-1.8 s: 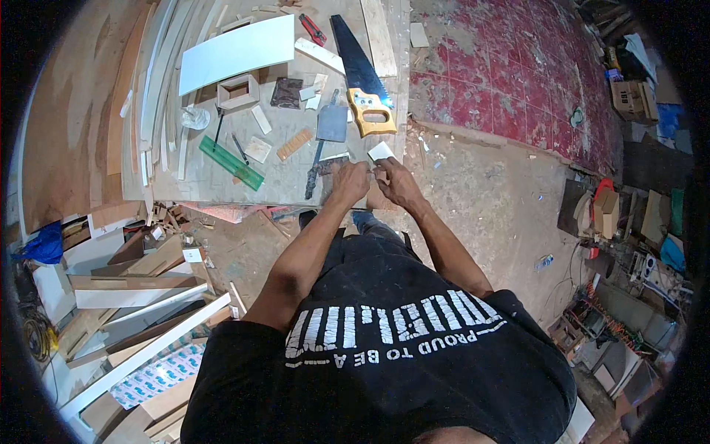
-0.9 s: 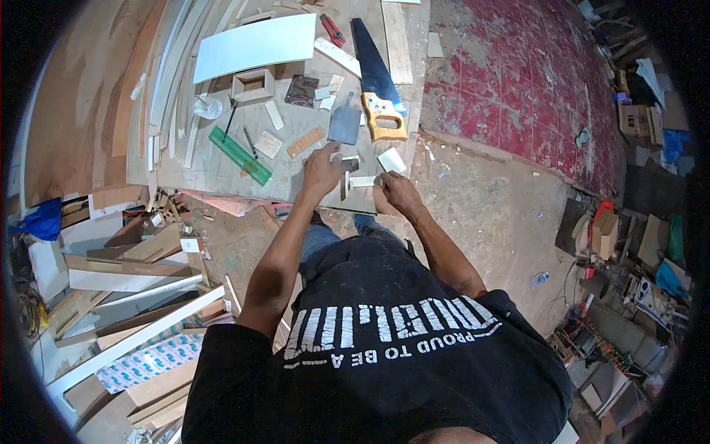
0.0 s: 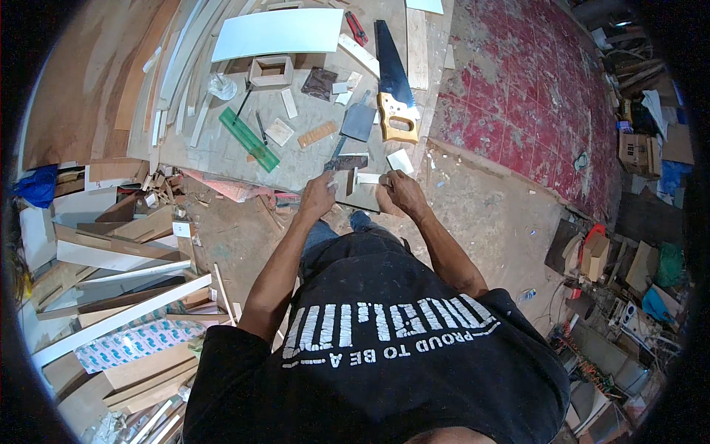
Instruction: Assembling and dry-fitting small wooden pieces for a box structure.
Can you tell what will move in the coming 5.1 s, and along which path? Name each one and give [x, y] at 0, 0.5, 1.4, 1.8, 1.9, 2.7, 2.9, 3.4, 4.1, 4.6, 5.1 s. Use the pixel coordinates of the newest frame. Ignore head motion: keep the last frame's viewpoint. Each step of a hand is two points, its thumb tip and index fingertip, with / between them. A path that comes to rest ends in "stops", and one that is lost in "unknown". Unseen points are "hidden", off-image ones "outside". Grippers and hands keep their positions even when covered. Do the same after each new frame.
U-shaped wooden box assembly: [369, 179] [368, 178] [383, 149] [352, 107] [341, 97] [263, 38] [245, 33] [219, 46] [235, 42] stops
left hand: [334, 187]/[333, 173] [339, 195]/[335, 181] [353, 160]/[357, 139] [325, 131]/[326, 93] [312, 119]/[314, 84] [248, 49]/[262, 31] [226, 50]/[244, 30] [208, 56]/[238, 36] [216, 54]/[250, 32] [219, 54]/[247, 35] [221, 59]/[245, 43]
right hand: [388, 187]/[389, 177] [387, 187]/[388, 178] [407, 161]/[406, 145] [387, 126]/[381, 104] [378, 116]/[373, 93] [320, 53]/[321, 5] [298, 43]/outside [252, 57]/outside [271, 75]/[250, 21] [267, 79]/[246, 23] [271, 86]/[246, 30]

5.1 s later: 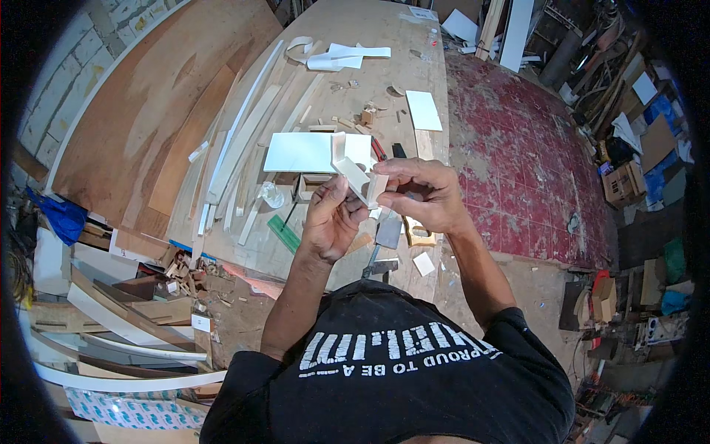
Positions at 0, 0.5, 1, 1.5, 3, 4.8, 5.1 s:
U-shaped wooden box assembly: [354, 174] [357, 178] [353, 176] [362, 187] [351, 183] [358, 227] [353, 233]
left hand: [336, 179]/[351, 171] [339, 182]/[353, 175] [335, 183]/[353, 168] [352, 198]/[353, 171] [350, 199]/[332, 181] [352, 241]/[356, 228] [345, 240]/[351, 239]
right hand: [382, 204]/[374, 168] [387, 211]/[377, 171] [396, 201]/[396, 149] [394, 215]/[402, 177] [366, 223]/[386, 189] [378, 240]/[391, 209] [372, 258]/[379, 225]

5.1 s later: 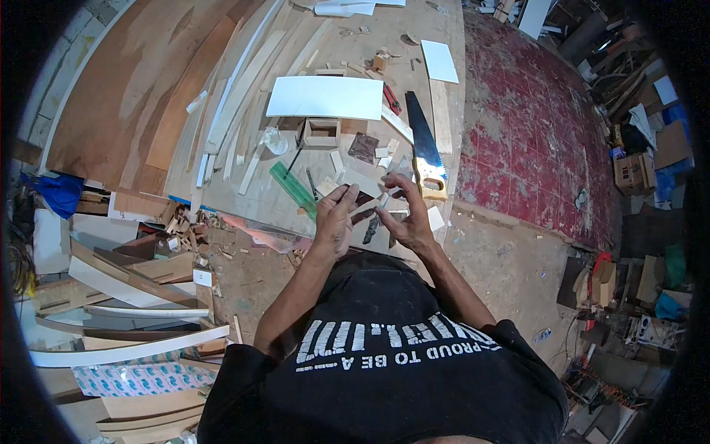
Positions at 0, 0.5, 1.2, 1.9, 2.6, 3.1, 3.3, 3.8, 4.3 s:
U-shaped wooden box assembly: [364, 181] [353, 194] [359, 193] [359, 178] [355, 173] stops
left hand: [355, 189]/[362, 187] [349, 189]/[354, 192] [353, 189]/[356, 192] [311, 236]/[311, 228] [278, 252]/[277, 246] [275, 252]/[272, 246] [274, 253]/[272, 247] [320, 257]/[316, 264] [332, 286]/[327, 285]
right hand: [384, 210]/[394, 174] [395, 198]/[392, 195] [365, 189]/[367, 184] [362, 174]/[363, 174] [360, 167]/[360, 164] [358, 165]/[360, 164] [360, 166]/[361, 164] [471, 236]/[459, 243] [558, 363]/[555, 373]

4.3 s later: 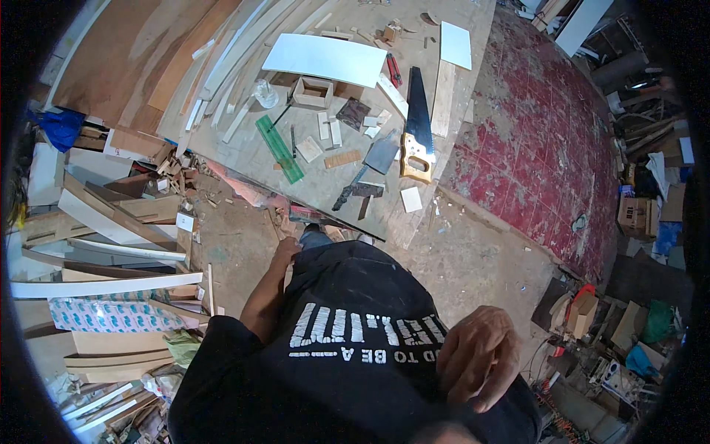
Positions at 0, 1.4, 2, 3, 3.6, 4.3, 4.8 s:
pale square wood piece: [412, 199] [412, 199] [412, 197] [399, 208] [403, 213] [403, 213] [399, 208]
small rectangular wood piece: [364, 206] [370, 203] [325, 209] [316, 176] stops
left hand: [301, 247]/[297, 246] [374, 212]/[369, 205] [329, 210]/[328, 210] [295, 168]/[295, 169] [284, 165]/[288, 152] [234, 142]/[231, 131] [237, 176]/[237, 163]
right hand: [489, 396]/[478, 408] [432, 254]/[432, 252] [409, 206]/[418, 196] [398, 219]/[406, 210] [383, 244]/[385, 240] [394, 244]/[394, 246] [396, 221]/[414, 212]

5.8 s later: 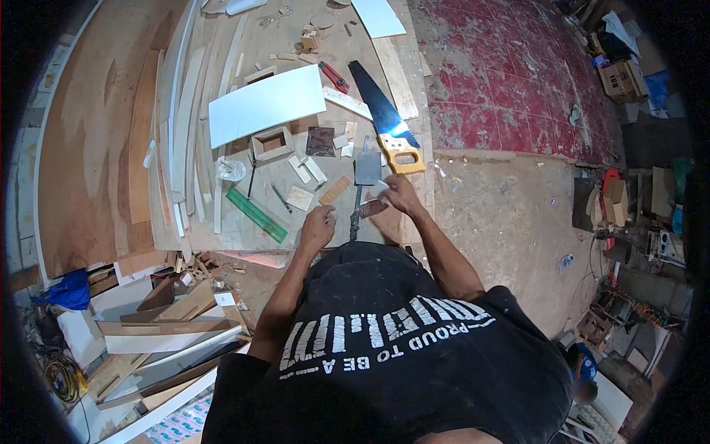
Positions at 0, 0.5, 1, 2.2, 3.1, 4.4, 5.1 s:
pale square wood piece: [383, 185] [371, 178] [372, 183] [338, 182] [321, 175] [303, 167] [313, 170]
blue-grey sandpaper sheet: [367, 168] [351, 166] stops
left hand: [331, 217]/[330, 209] [310, 232]/[308, 225] [316, 218]/[313, 210] [314, 184]/[319, 175] [321, 179]/[332, 181] [313, 174]/[312, 153] [316, 181]/[309, 157]
right hand: [384, 190]/[384, 183] [372, 181]/[374, 178] [371, 179]/[374, 177] [340, 185]/[341, 175] [337, 184]/[329, 172] [340, 171]/[346, 149] [330, 182]/[335, 161]

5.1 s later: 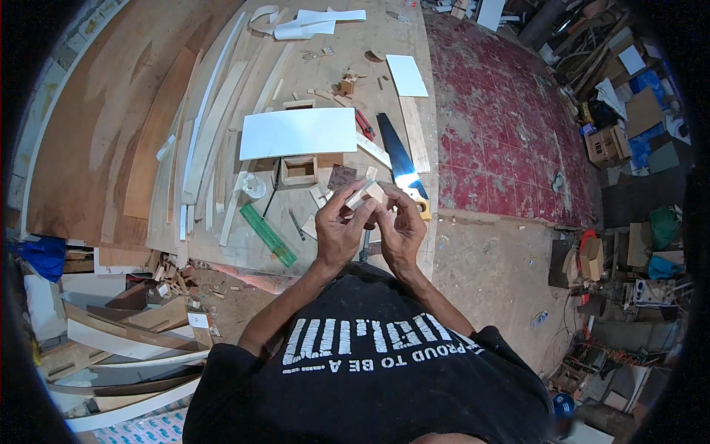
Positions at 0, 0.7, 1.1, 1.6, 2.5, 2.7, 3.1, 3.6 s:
pale square wood piece: [372, 193] [370, 193] [361, 193] [354, 191] hidden hidden hidden hidden
left hand: [372, 203]/[367, 182] [370, 206]/[367, 186] [362, 202]/[356, 182] [351, 198]/[345, 179] [289, 227]/[281, 220] [282, 221]/[277, 217] [286, 216]/[276, 210] [288, 216]/[278, 211]
right hand: [377, 208]/[386, 190] [377, 210]/[385, 190] [371, 209]/[379, 187] [365, 207]/[371, 186] [423, 226]/[433, 207] [421, 248]/[429, 230] [427, 251]/[433, 234] [419, 242]/[426, 224]

